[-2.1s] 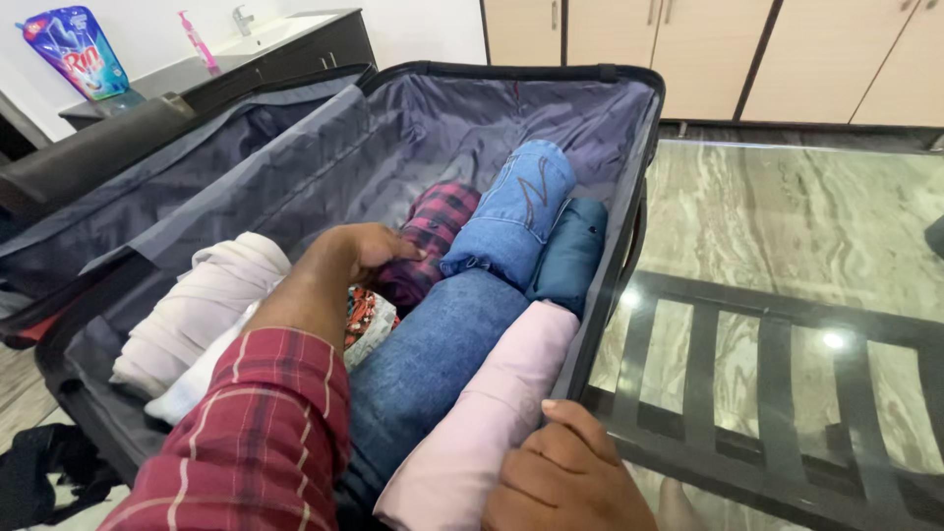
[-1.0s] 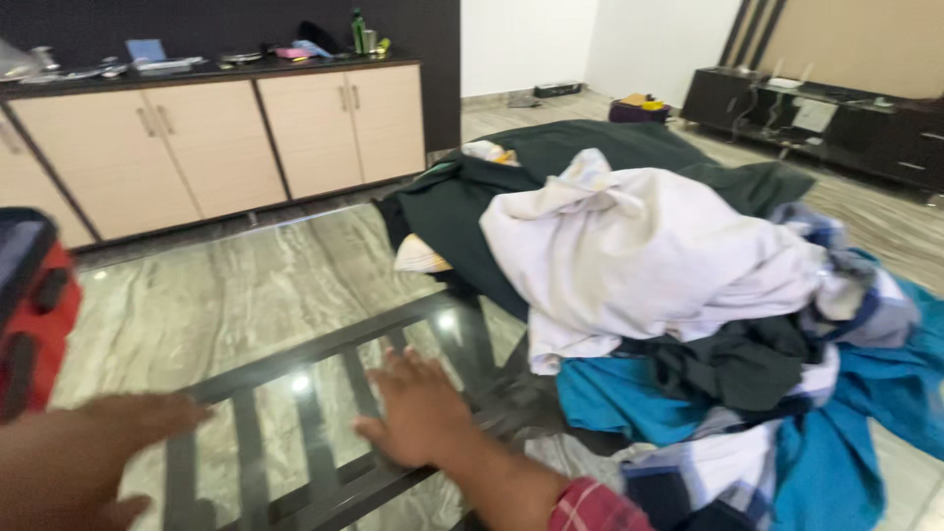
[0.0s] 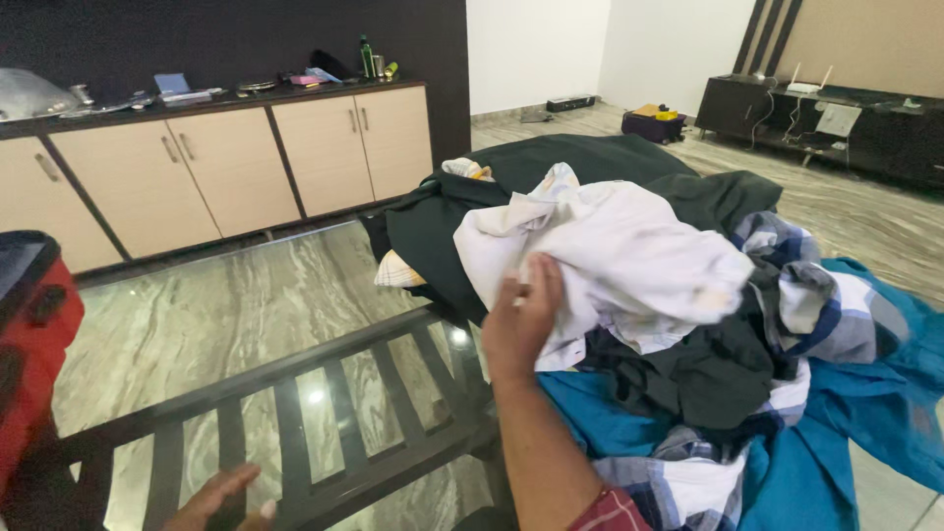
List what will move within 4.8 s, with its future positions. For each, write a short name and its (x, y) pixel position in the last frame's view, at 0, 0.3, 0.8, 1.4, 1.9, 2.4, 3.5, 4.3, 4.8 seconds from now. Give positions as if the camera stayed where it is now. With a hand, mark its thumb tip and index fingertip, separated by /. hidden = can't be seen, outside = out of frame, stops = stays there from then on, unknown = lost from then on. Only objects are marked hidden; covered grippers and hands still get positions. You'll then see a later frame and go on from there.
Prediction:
pastel patterned button-up shirt: (597, 265) (450, 330) (635, 332) (694, 357) (714, 370) (705, 347) (691, 360) (707, 426) (699, 432)
left hand: (269, 495)/(254, 472) (283, 420)/(317, 398) (541, 381)/(541, 345) (525, 343)/(523, 341) (617, 498)/(665, 422) (556, 356)/(569, 358) (517, 343)/(503, 324) (698, 462)/(678, 404) (601, 363)/(639, 375)
right hand: (513, 275)/(532, 254) outside/(354, 497) (668, 391)/(673, 309) (767, 400)/(751, 371) (669, 529)/(631, 472) (755, 406)/(792, 349) (909, 365)/(908, 331) (729, 440)/(697, 416) (818, 413)/(782, 423)

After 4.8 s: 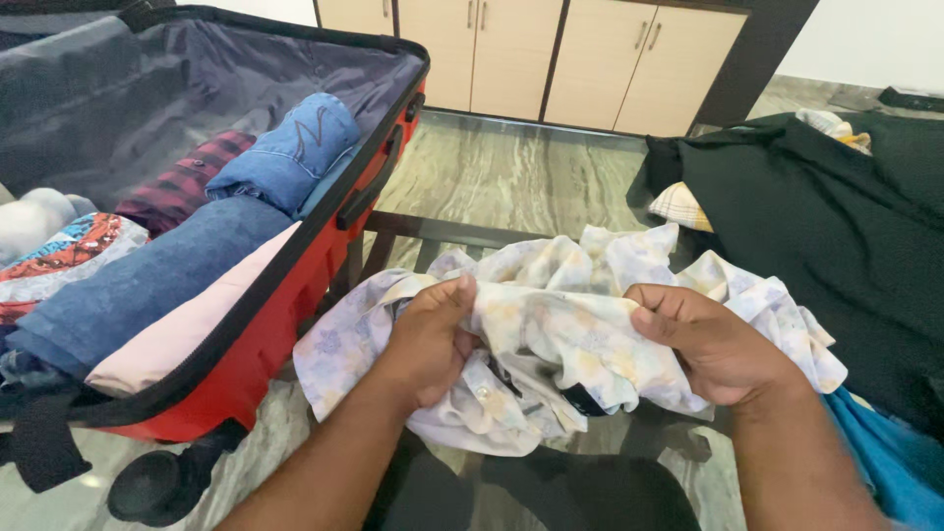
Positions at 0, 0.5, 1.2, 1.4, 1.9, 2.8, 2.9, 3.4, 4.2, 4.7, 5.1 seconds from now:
pastel patterned button-up shirt: (549, 336) (557, 335) (559, 333) (552, 328) (552, 339) (554, 347) (552, 353) (544, 358) (569, 353) (559, 354) (559, 357)
left hand: (469, 280)/(503, 292) (507, 336)/(513, 280) (511, 313)/(487, 303) (502, 276)/(479, 285) (496, 301)/(516, 282) (522, 354)/(521, 330) (534, 351)/(533, 347) (510, 328)/(525, 334) (554, 412)/(549, 361) (551, 368)/(536, 373) (543, 380)/(537, 369)
right hand: (634, 309)/(613, 325) (633, 338)/(617, 311) (654, 307)/(655, 287) (690, 256)/(698, 244) (675, 305)/(639, 256) (585, 347)/(582, 330) (560, 373)/(560, 358) (556, 353)/(556, 350) (608, 292)/(596, 291) (581, 305)/(582, 313) (580, 332)/(578, 311)

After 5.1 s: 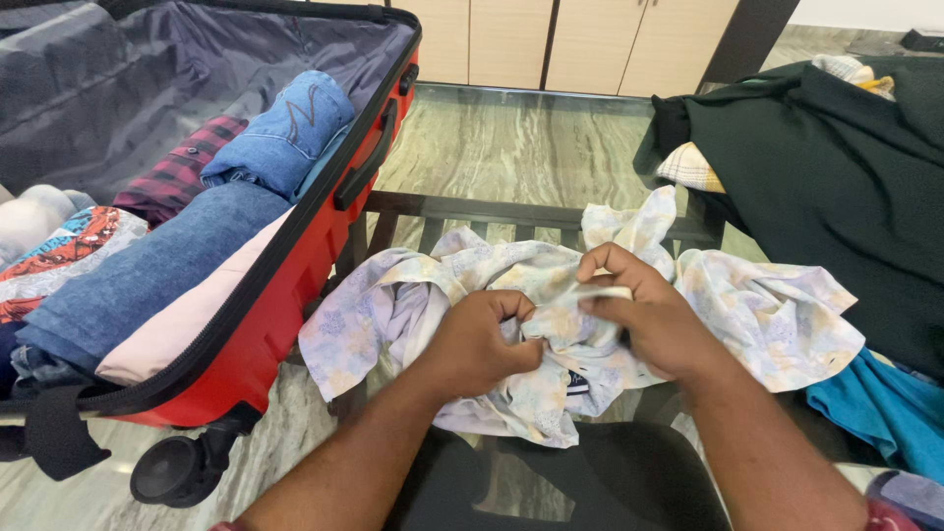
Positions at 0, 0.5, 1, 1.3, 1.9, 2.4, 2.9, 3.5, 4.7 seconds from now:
left hand: (542, 352)/(536, 341) (539, 334)/(545, 309) (543, 318)/(544, 307) (547, 306)/(547, 295) (547, 304)/(558, 298) (553, 320)/(550, 308) (547, 319)/(548, 291) (544, 326)/(533, 267) (544, 319)/(532, 259)
right hand: (578, 300)/(576, 280) (569, 334)/(564, 321) (555, 325)/(559, 308) (555, 313)/(563, 302) (557, 305)/(571, 302) (561, 300)/(562, 304) (562, 306)/(558, 305) (559, 312)/(562, 306) (562, 312)/(568, 304)

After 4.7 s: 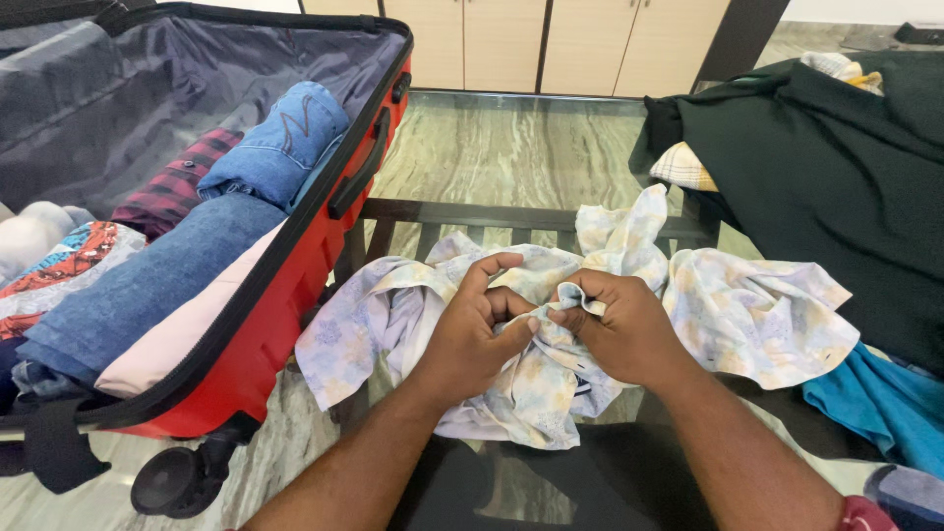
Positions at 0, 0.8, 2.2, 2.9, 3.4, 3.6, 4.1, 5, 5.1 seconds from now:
pastel patterned button-up shirt: (549, 339) (549, 336) (542, 333) (548, 328) (581, 364) (597, 390) (556, 394) stops
left hand: (534, 324)/(522, 265) (528, 308)/(508, 261) (471, 274)/(500, 268) (472, 299)/(487, 285) (502, 419)/(501, 422) (500, 338)/(522, 313) (526, 331)/(504, 317) (532, 328)/(527, 323) (537, 326)/(533, 325)
right hand: (552, 316)/(559, 308) (584, 315)/(582, 300) (591, 318)/(590, 302) (658, 309)/(648, 286) (672, 417)/(685, 416) (730, 370)/(676, 316) (587, 335)/(616, 317) (543, 312)/(535, 324) (543, 310)/(536, 320)

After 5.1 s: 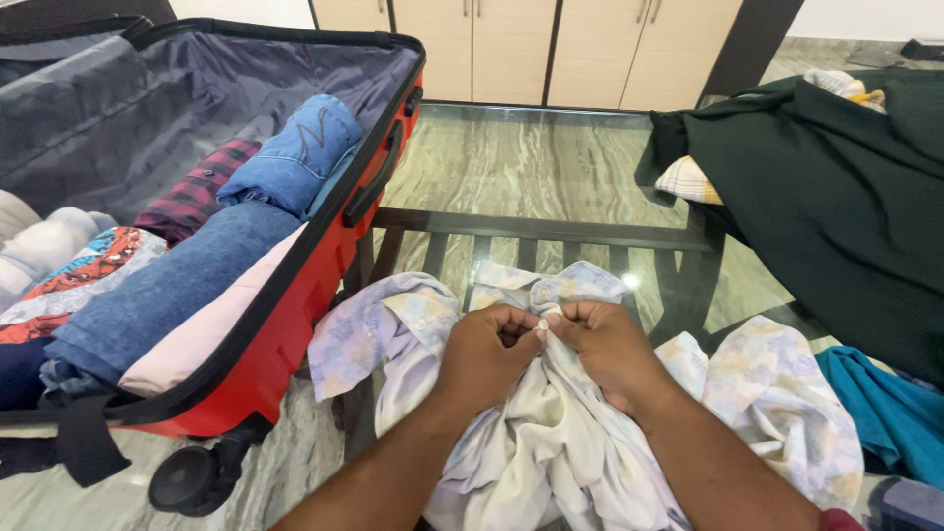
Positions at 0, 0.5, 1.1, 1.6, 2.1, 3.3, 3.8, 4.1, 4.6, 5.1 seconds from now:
pastel patterned button-up shirt: (555, 401) (555, 401) (556, 401) (555, 403) (555, 404) (554, 403) (547, 399) (542, 384) stops
left hand: (543, 333)/(540, 332) (538, 330)/(535, 321) (537, 329)/(532, 328) (540, 334)/(534, 331) (533, 331)/(531, 332) (538, 328)/(536, 339) (503, 289)/(509, 306) (470, 270)/(482, 269) (500, 315)/(497, 253) (492, 353)/(491, 299)
right hand: (549, 317)/(542, 328) (556, 316)/(545, 327) (549, 322)/(546, 328) (551, 322)/(544, 331) (544, 337)/(539, 329) (545, 335)/(547, 327) (565, 386)/(580, 381) (606, 401)/(593, 355) (611, 396)/(599, 353) (531, 363)/(544, 360)

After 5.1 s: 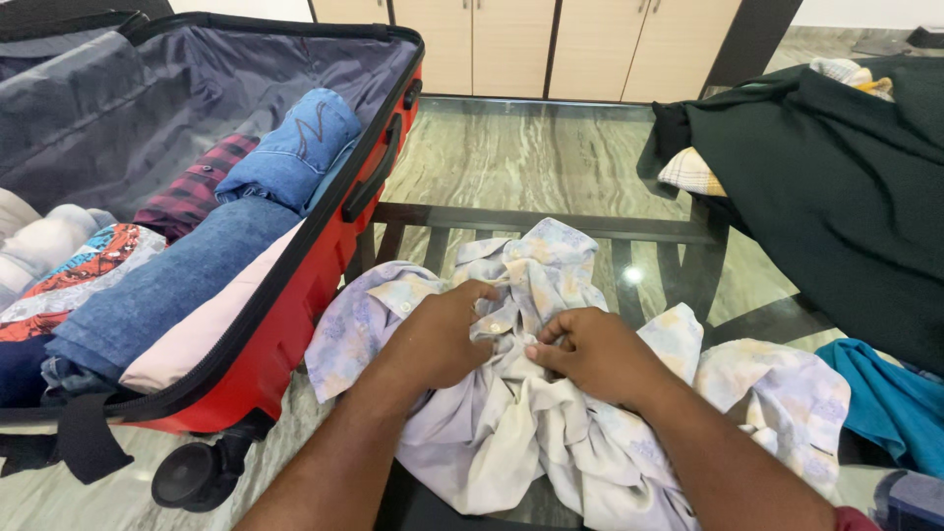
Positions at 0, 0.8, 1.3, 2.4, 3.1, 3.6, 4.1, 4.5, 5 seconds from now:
left hand: (492, 348)/(491, 293) (532, 325)/(524, 303) (526, 321)/(536, 323) (529, 330)/(523, 317) (536, 337)/(535, 327) (534, 332)/(528, 321) (533, 332)/(525, 326) stops
right hand: (531, 356)/(545, 354) (553, 315)/(537, 316) (534, 340)/(529, 311) (535, 329)/(553, 338) (544, 334)/(551, 336) (549, 327)/(534, 331) (550, 325)/(538, 329) (551, 338)/(541, 329) (543, 337)/(545, 325)

